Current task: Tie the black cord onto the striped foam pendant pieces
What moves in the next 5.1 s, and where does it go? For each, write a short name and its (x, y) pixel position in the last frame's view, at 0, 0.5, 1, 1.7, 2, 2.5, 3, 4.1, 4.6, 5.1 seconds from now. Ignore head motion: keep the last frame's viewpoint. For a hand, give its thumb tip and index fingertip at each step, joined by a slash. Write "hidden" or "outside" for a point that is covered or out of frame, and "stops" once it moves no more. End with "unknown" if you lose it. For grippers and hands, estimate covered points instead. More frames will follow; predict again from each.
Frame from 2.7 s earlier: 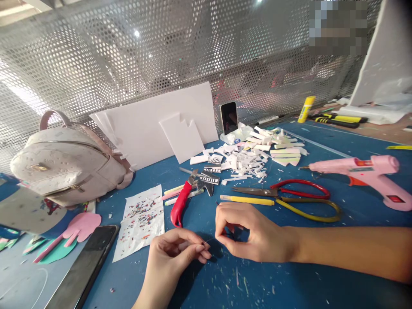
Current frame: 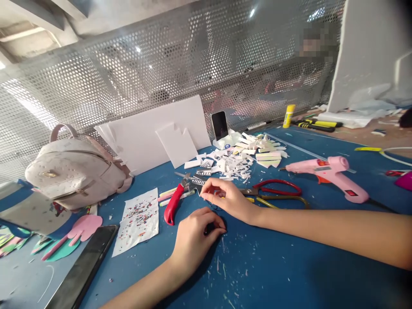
black cord: (216, 194) (214, 201) (209, 216) (211, 221) (210, 222) (208, 225) (203, 229) (209, 225) stops
left hand: (221, 229)/(226, 232) (206, 229)/(210, 233) (193, 230)/(187, 214) (192, 229)/(185, 211) (193, 230)/(186, 212) (194, 229)/(185, 212) (196, 231)/(188, 215) (142, 243)/(143, 245) (144, 238)/(144, 245) (140, 242)/(144, 242)
right hand: (203, 195)/(203, 196) (201, 203)/(202, 207) (202, 220)/(201, 224) (203, 226)/(207, 227) (203, 226)/(206, 228) (204, 228)/(205, 230) (200, 234)/(200, 234) stops

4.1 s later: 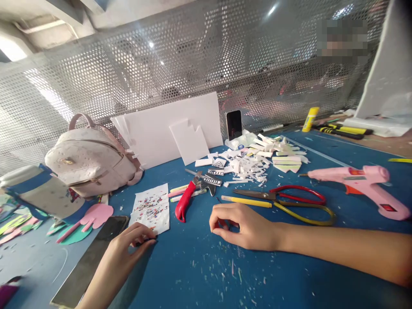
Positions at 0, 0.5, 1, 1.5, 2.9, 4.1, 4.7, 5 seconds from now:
black cord: (227, 227) (227, 227) (227, 227) (227, 226) (221, 221) (232, 188) (245, 184) (246, 177)
left hand: (154, 237)/(154, 239) (156, 232)/(156, 239) (152, 236)/(155, 236) (155, 233)/(157, 235) (210, 227)/(208, 227) (240, 257)/(245, 227) (258, 219)/(260, 223) (246, 214)/(258, 214)
right hand: (217, 231)/(217, 235) (217, 232)/(218, 236) (218, 232)/(218, 236) (219, 233)/(218, 236) (220, 223)/(220, 225) (224, 172)/(226, 176) (232, 161)/(233, 164) (236, 155)/(238, 157)

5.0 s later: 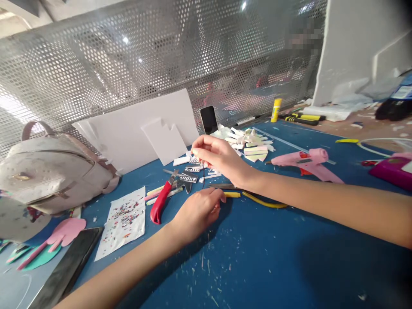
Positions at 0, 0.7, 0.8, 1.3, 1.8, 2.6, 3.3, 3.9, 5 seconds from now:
black cord: (203, 172) (194, 210) (195, 210) (193, 216) (192, 217) (192, 216) (192, 217) (191, 224) (191, 221)
left hand: (215, 206)/(225, 205) (171, 222)/(168, 215) (171, 221)/(167, 215) (172, 223)/(166, 216) (173, 224)/(167, 216) (173, 224)/(167, 216) (173, 224)/(168, 216) (177, 228)/(171, 216) (179, 224)/(181, 229)
right hand: (192, 151)/(195, 153) (188, 215)/(186, 214) (188, 215)/(187, 214) (187, 220)/(187, 221) (187, 221)/(187, 222) (187, 220)/(187, 222) (187, 220)/(187, 222) (186, 229)/(184, 232) (188, 225)/(186, 226)

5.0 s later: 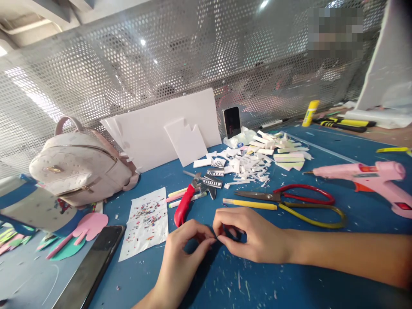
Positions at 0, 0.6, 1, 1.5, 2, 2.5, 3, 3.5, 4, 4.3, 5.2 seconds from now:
black cord: (227, 234) (227, 230) (228, 223) (229, 232) (230, 227) (237, 228) (236, 238) (236, 239) (236, 239) (238, 243) (230, 243)
left hand: (212, 236)/(215, 242) (210, 233)/(214, 242) (203, 239)/(211, 239) (105, 301)/(105, 297) (112, 281)/(111, 288) (213, 240)/(214, 236) (209, 239)/(207, 229) (210, 241)/(208, 229) (211, 242)/(209, 231) (212, 243)/(214, 240) (207, 240)/(207, 233)
right hand: (224, 239)/(223, 240) (217, 234)/(218, 237) (217, 227)/(217, 232) (217, 230)/(221, 234) (216, 229)/(221, 233) (224, 230)/(228, 234) (228, 240)/(233, 245) (228, 242)/(233, 244) (227, 242)/(231, 245) (226, 244)/(227, 246) (217, 225)/(217, 230)

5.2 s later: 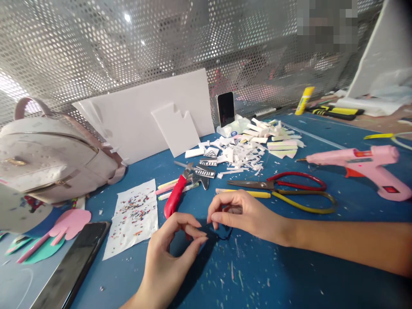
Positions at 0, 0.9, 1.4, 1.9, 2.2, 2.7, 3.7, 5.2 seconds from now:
black cord: (223, 236) (221, 224) (228, 190) (250, 151) (247, 127) hidden hidden (184, 218)
black-and-white striped foam pendant: (207, 166) (207, 166) (207, 166) (207, 166) (208, 152) (214, 258) (209, 250) (209, 248)
left hand: (199, 233)/(199, 226) (197, 231)/(198, 222) (201, 172)/(205, 165) (216, 144)/(213, 139) (212, 131)/(209, 126) (211, 232)/(211, 198) (205, 230)/(201, 200) (208, 233)/(202, 212)
right hand: (210, 218)/(210, 222) (209, 234)/(212, 232) (219, 168)/(222, 172) (243, 74)/(242, 93) unknown

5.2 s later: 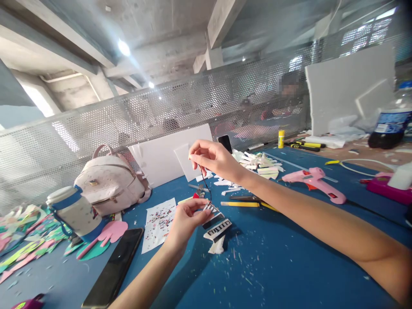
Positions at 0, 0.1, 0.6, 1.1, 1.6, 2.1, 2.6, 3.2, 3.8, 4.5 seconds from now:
black cord: (205, 183) (205, 184) (202, 188) (200, 193) (198, 192) (192, 199) (192, 197) (191, 197) (185, 199) (184, 205)
black-and-white striped foam pendant: (216, 227) (217, 227) (218, 227) (219, 232) (212, 226) (210, 222) (207, 218) (204, 217) (202, 220) (201, 220)
left hand: (214, 208)/(211, 204) (214, 208)/(211, 205) (214, 206)/(213, 206) (215, 209)/(213, 208) (206, 207)/(199, 202) (196, 201)/(189, 200) (193, 198)/(189, 196) (191, 197)/(182, 191) (190, 196)/(181, 191) (187, 196)/(179, 192)
right hand: (189, 157)/(193, 160) (189, 158)/(193, 161) (187, 163)/(191, 165) (184, 169)/(188, 170) (185, 170)/(188, 172) (186, 195)/(189, 194) (188, 191)/(190, 190) (187, 189)/(190, 188) (185, 196)/(186, 198) (189, 206)/(189, 207)

